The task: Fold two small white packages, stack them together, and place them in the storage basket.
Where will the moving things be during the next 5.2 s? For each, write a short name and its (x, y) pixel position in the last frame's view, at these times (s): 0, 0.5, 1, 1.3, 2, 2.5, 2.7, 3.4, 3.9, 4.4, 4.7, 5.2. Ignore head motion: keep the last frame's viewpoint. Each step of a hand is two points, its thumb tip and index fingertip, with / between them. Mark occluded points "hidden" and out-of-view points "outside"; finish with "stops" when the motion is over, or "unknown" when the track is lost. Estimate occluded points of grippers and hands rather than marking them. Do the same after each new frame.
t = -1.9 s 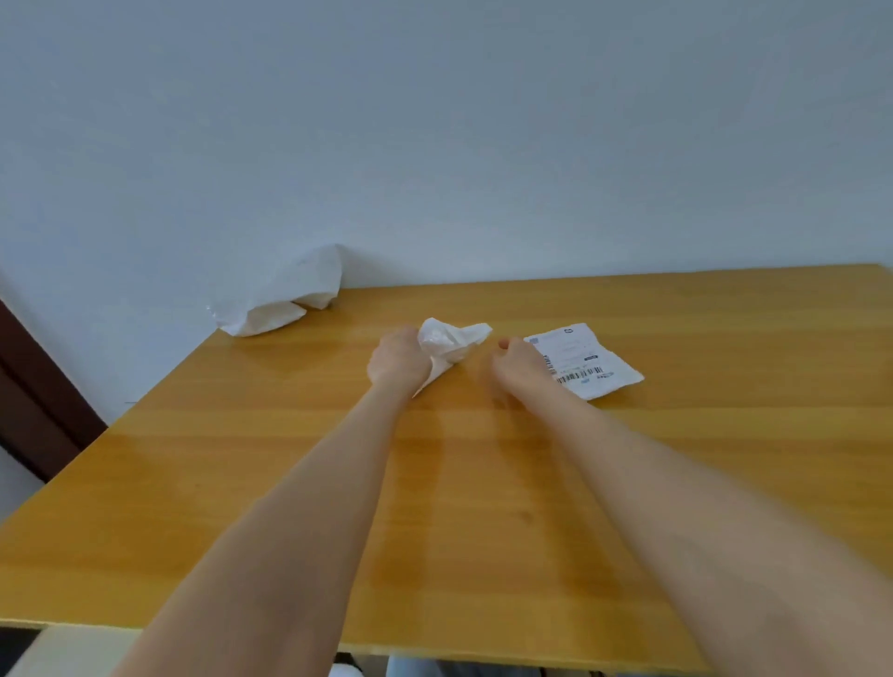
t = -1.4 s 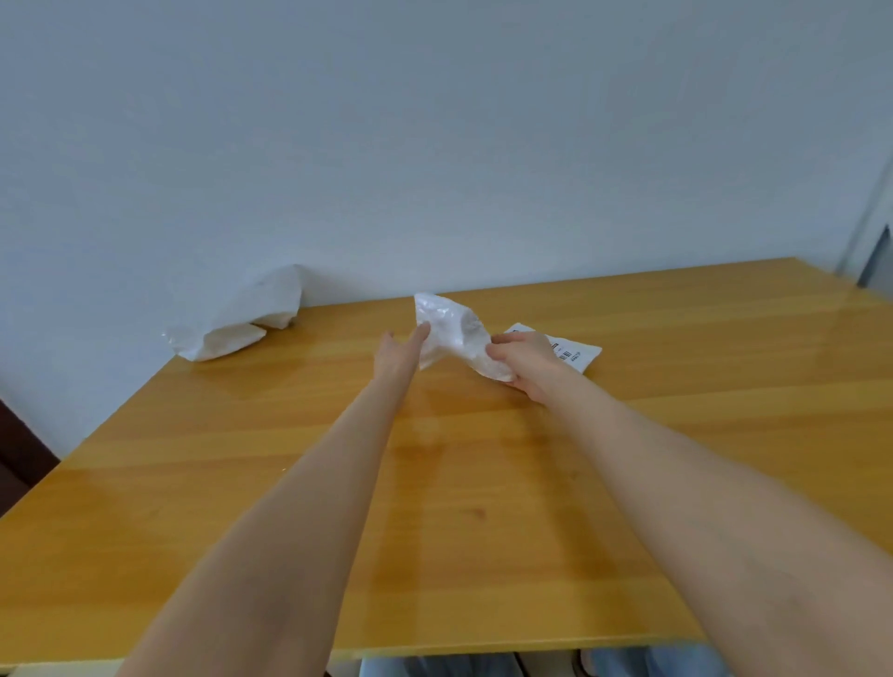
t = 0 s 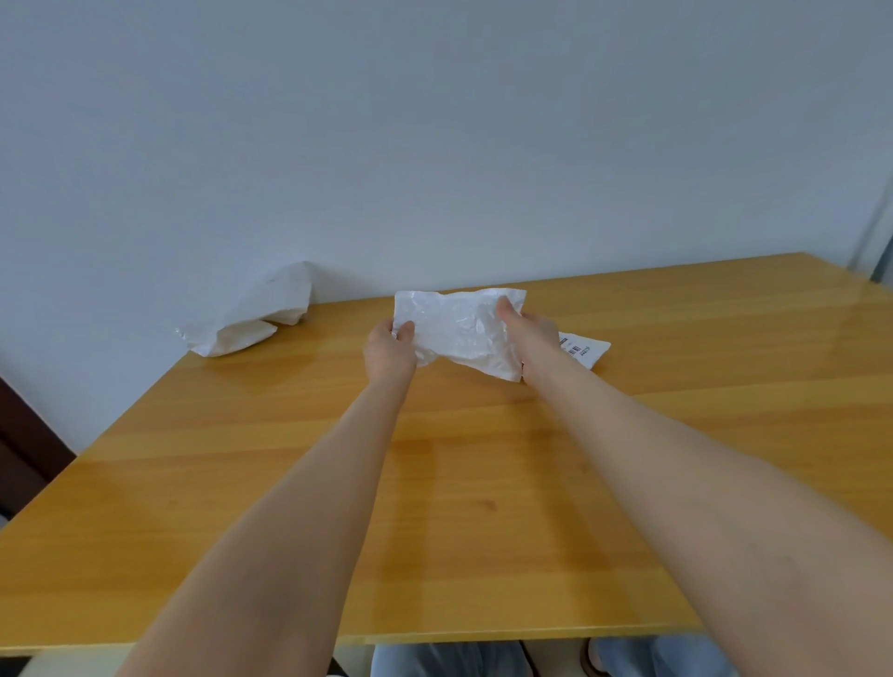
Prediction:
small white padded mailer with yellow-marked label: (459, 329) (456, 364) (447, 384) (447, 386) (447, 388) (443, 389) (443, 385) (443, 387) (443, 385) (438, 374) (473, 300) (539, 341)
left hand: (405, 322)/(404, 326) (402, 355)/(383, 368) (435, 369)/(432, 347) (438, 375)/(431, 352) (438, 376)/(432, 354) (423, 379)/(428, 368) (436, 388)/(415, 383) (436, 374)/(424, 349) (434, 373)/(425, 360) (466, 328)/(452, 362) (459, 319)/(464, 300) (523, 349)/(511, 346)
right hand: (501, 301)/(503, 320) (503, 327)/(505, 338) (451, 368)/(454, 347) (453, 375)/(460, 352) (451, 377)/(459, 352) (462, 362)/(466, 341) (470, 361)/(472, 340) (450, 368)/(453, 349) (448, 369)/(454, 351) (465, 349)/(455, 343) (509, 296)/(528, 287) (565, 321)/(578, 322)

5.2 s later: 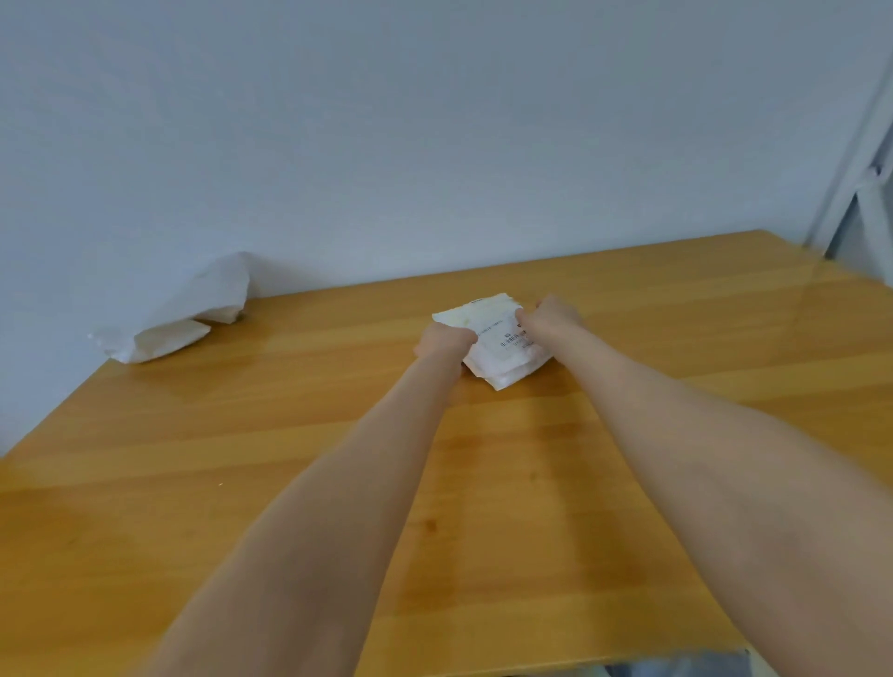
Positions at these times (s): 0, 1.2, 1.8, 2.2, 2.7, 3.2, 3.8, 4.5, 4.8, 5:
small white padded mailer with yellow-marked label: (491, 334) (261, 388) outside outside outside outside outside outside stops
left hand: (475, 344)/(463, 340) (221, 394)/(235, 404) outside outside outside outside outside outside outside outside
right hand: (518, 312)/(532, 312) (301, 354)/(300, 376) outside outside outside outside outside outside outside (62, 615)/(10, 665)

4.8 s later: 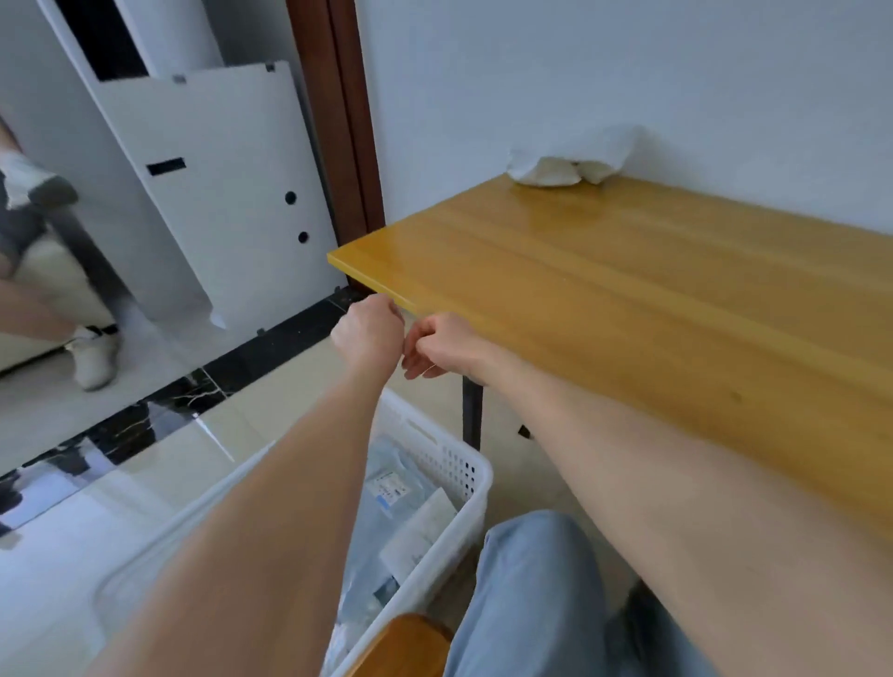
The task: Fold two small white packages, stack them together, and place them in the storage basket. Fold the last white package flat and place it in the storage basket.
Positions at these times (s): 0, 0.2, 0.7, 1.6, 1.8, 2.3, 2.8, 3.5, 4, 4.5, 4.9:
large white plastic mailer with red-marked label: (575, 159) (575, 159) (575, 159) (802, 232) (859, 257) (869, 295) (865, 268) outside (820, 238) (828, 272) (797, 314)
left hand: (375, 320)/(393, 322) (435, 252)/(457, 256) (590, 187)/(590, 156) (819, 138)/(875, 130) outside outside/(886, 241) (767, 173)/(771, 175) (819, 169)/(784, 216) (743, 172)/(733, 192) (740, 180)/(720, 207) (721, 254)/(674, 239)
right hand: (429, 347)/(408, 356) (490, 280)/(472, 283) (675, 197)/(658, 194) outside outside outside outside outside outside outside outside

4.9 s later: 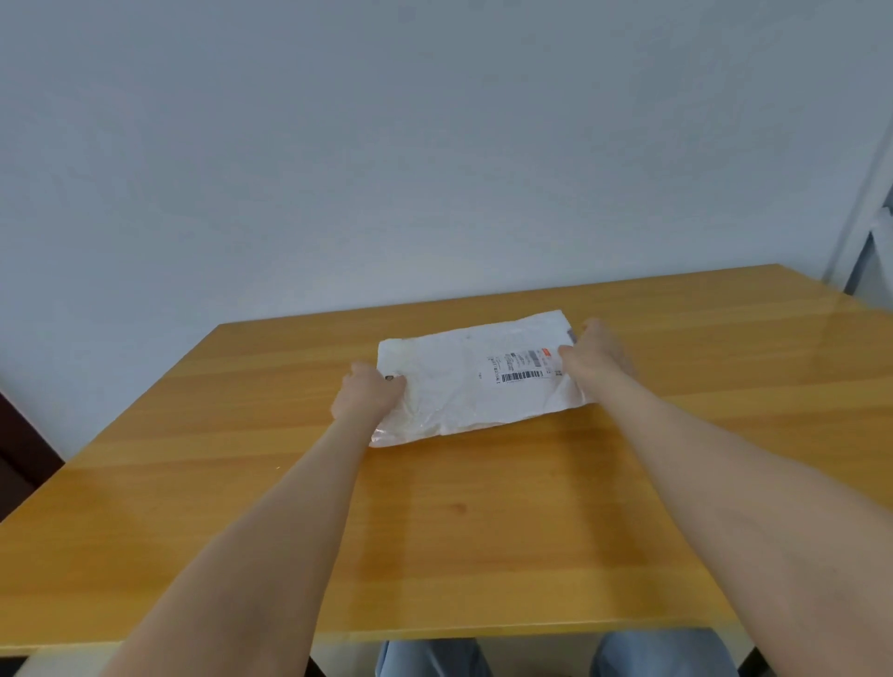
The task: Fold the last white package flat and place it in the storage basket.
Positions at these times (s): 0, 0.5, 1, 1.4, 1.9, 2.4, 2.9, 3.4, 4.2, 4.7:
large white plastic mailer with red-marked label: (477, 378) (478, 386) (482, 387) (481, 386) (480, 389) (475, 379) (476, 397) (477, 405) (474, 399) (474, 391)
left hand: (397, 375)/(360, 374) (451, 355)/(441, 330) (466, 374)/(449, 348) (467, 376)/(450, 351) (456, 375)/(449, 353) (456, 388)/(427, 390) (444, 355)/(428, 330) (455, 357)/(445, 338) (447, 362)/(440, 341) (472, 401)/(454, 370)
right hand: (566, 343)/(586, 329) (480, 354)/(491, 331) (469, 374)/(489, 346) (470, 377)/(489, 350) (482, 371)/(490, 351) (494, 376)/(511, 362) (482, 350)/(494, 325) (472, 341)/(480, 317) (474, 341)/(486, 324) (494, 370)/(508, 341)

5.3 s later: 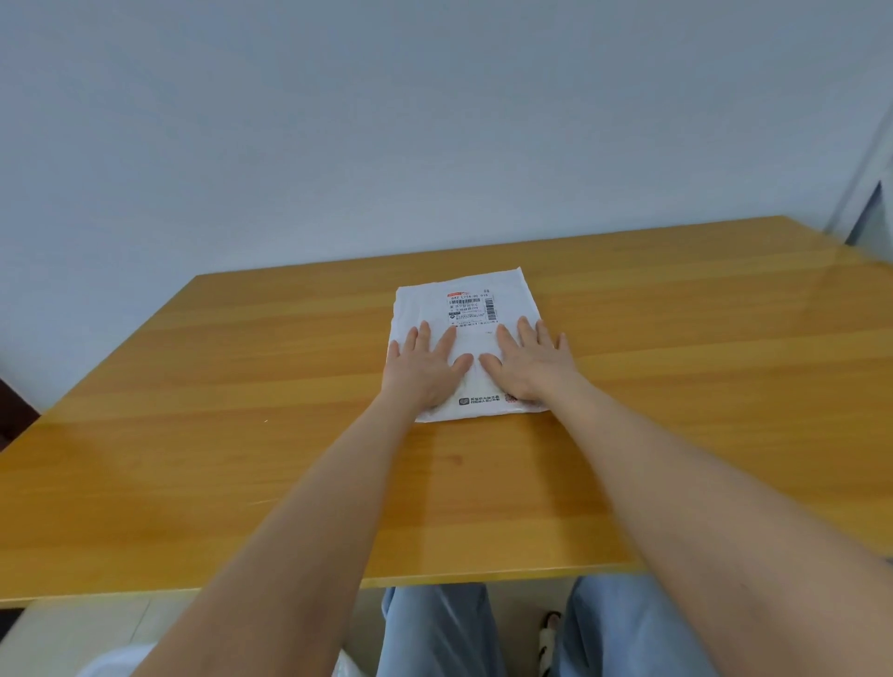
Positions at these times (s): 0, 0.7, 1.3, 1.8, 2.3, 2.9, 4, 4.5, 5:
large white plastic mailer with red-marked label: (470, 346) (469, 346) (419, 364) (362, 399) (259, 484) outside outside outside outside
left hand: (466, 355)/(448, 324) (470, 351)/(449, 321) (388, 364)/(406, 347) (286, 414)/(257, 402) (154, 558)/(59, 597) outside outside outside outside
right hand: (484, 352)/(504, 322) (477, 345)/(492, 317) (447, 368)/(456, 365) (433, 338)/(440, 325) (338, 370)/(344, 359) outside outside outside outside

